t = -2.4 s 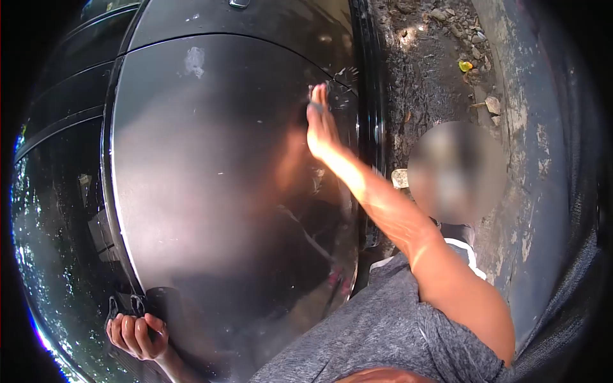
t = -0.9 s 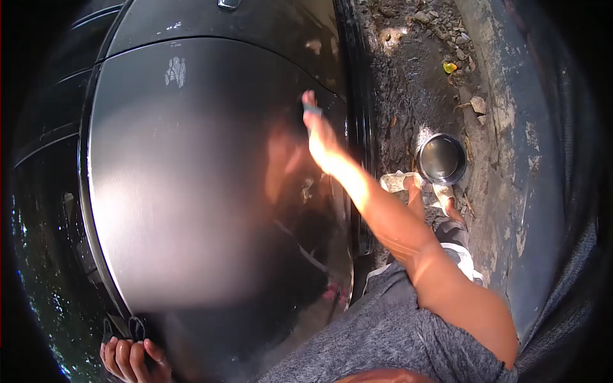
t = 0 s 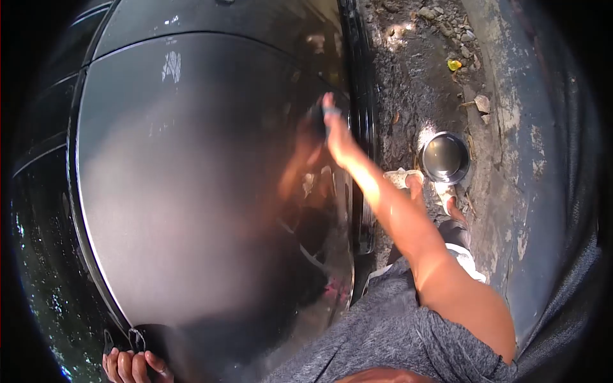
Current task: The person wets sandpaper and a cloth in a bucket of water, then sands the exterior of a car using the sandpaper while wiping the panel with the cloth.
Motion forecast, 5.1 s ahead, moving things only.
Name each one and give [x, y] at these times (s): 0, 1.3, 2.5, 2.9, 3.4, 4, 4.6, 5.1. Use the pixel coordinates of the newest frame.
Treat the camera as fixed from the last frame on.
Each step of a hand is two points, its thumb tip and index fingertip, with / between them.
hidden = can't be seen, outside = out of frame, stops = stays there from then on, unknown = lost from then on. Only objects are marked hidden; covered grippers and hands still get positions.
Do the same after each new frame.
gray sandpaper sheet: [330, 113] [328, 136] [329, 92] [318, 117] [309, 118] [330, 90] [332, 108] [324, 103]
left hand: [139, 356]/[136, 359] [142, 343]/[139, 355] [143, 346]/[140, 355] [141, 343]/[138, 353] [137, 348]/[134, 355] [137, 347]/[133, 353] [141, 344]/[137, 351] [136, 346]/[133, 351]
right hand: [328, 110]/[324, 93] [322, 133]/[324, 111] [319, 102]/[324, 83] [316, 114]/[315, 92] [313, 108]/[309, 86] [325, 99]/[322, 84] [329, 110]/[331, 96] [322, 111]/[312, 99]

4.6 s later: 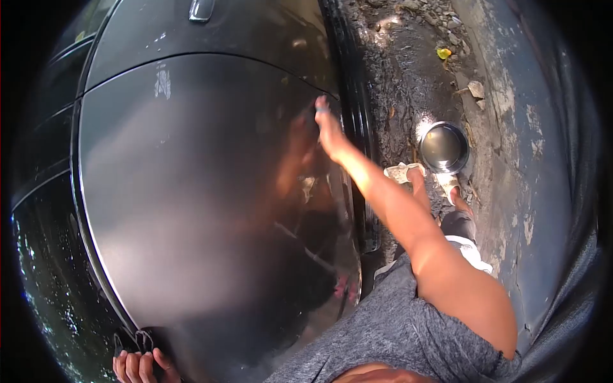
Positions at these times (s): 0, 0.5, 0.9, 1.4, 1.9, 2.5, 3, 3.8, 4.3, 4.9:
gray sandpaper sheet: [322, 110] [312, 106] [310, 131] [306, 125] [300, 115] [313, 95] [311, 125] [288, 126] [299, 187] [272, 137]
dark cloth: [138, 344] [139, 345] [140, 345] [140, 345] [138, 344] [140, 342] [78, 221] [155, 370] stops
left hand: [149, 348]/[147, 356] [145, 352]/[143, 357] [146, 350]/[143, 357] [146, 349]/[143, 357] [145, 350]/[143, 357] [161, 343]/[137, 349] [79, 201]/[74, 220] [165, 373]/[160, 376] stops
right hand: [319, 112]/[320, 98] [311, 114]/[301, 103] [309, 105]/[295, 92] [303, 102]/[296, 90] [300, 105]/[299, 90] [305, 101]/[309, 85] [301, 133]/[306, 107] [286, 126]/[291, 95] [301, 175]/[280, 144] [275, 149]/[277, 120]

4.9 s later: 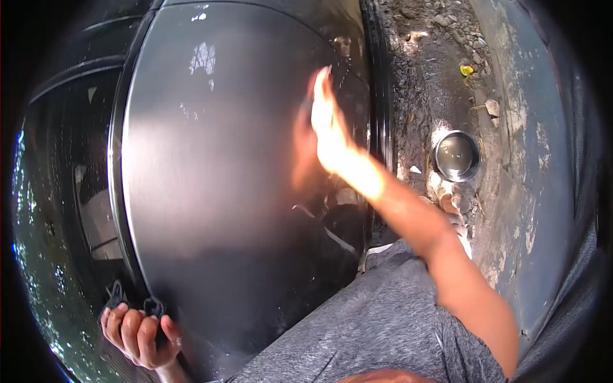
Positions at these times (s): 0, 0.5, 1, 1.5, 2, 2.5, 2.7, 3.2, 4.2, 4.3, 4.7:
gray sandpaper sheet: [318, 98] [335, 101] [323, 156] [331, 73] [333, 126] [343, 99] [345, 78] [342, 78] [352, 106] [352, 108] [361, 90]
right hand: [322, 105]/[322, 86] [337, 95]/[322, 76] [325, 147]/[319, 110] [330, 82]/[327, 64] [336, 94]/[333, 81] [339, 96]/[338, 81] [342, 79]/[337, 65] [339, 79]/[332, 64] [348, 108]/[344, 89] [349, 102]/[346, 85] [355, 90]/[353, 78]

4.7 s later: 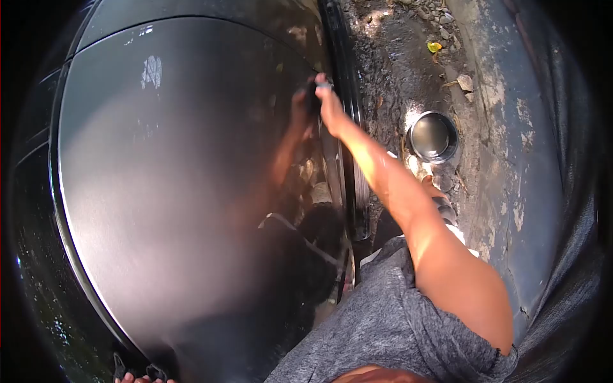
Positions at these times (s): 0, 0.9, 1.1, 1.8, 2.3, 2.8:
gray sandpaper sheet: [324, 86] [326, 101] [328, 175] [329, 222] [303, 147] [303, 206]
dark cloth: hidden [144, 368] [147, 365] [119, 357] outside outside
right hand: [318, 88]/[313, 74] [325, 113]/[315, 97] [330, 167]/[316, 146] [340, 211]/[323, 186] [294, 149]/[307, 111] [312, 212]/[286, 167]

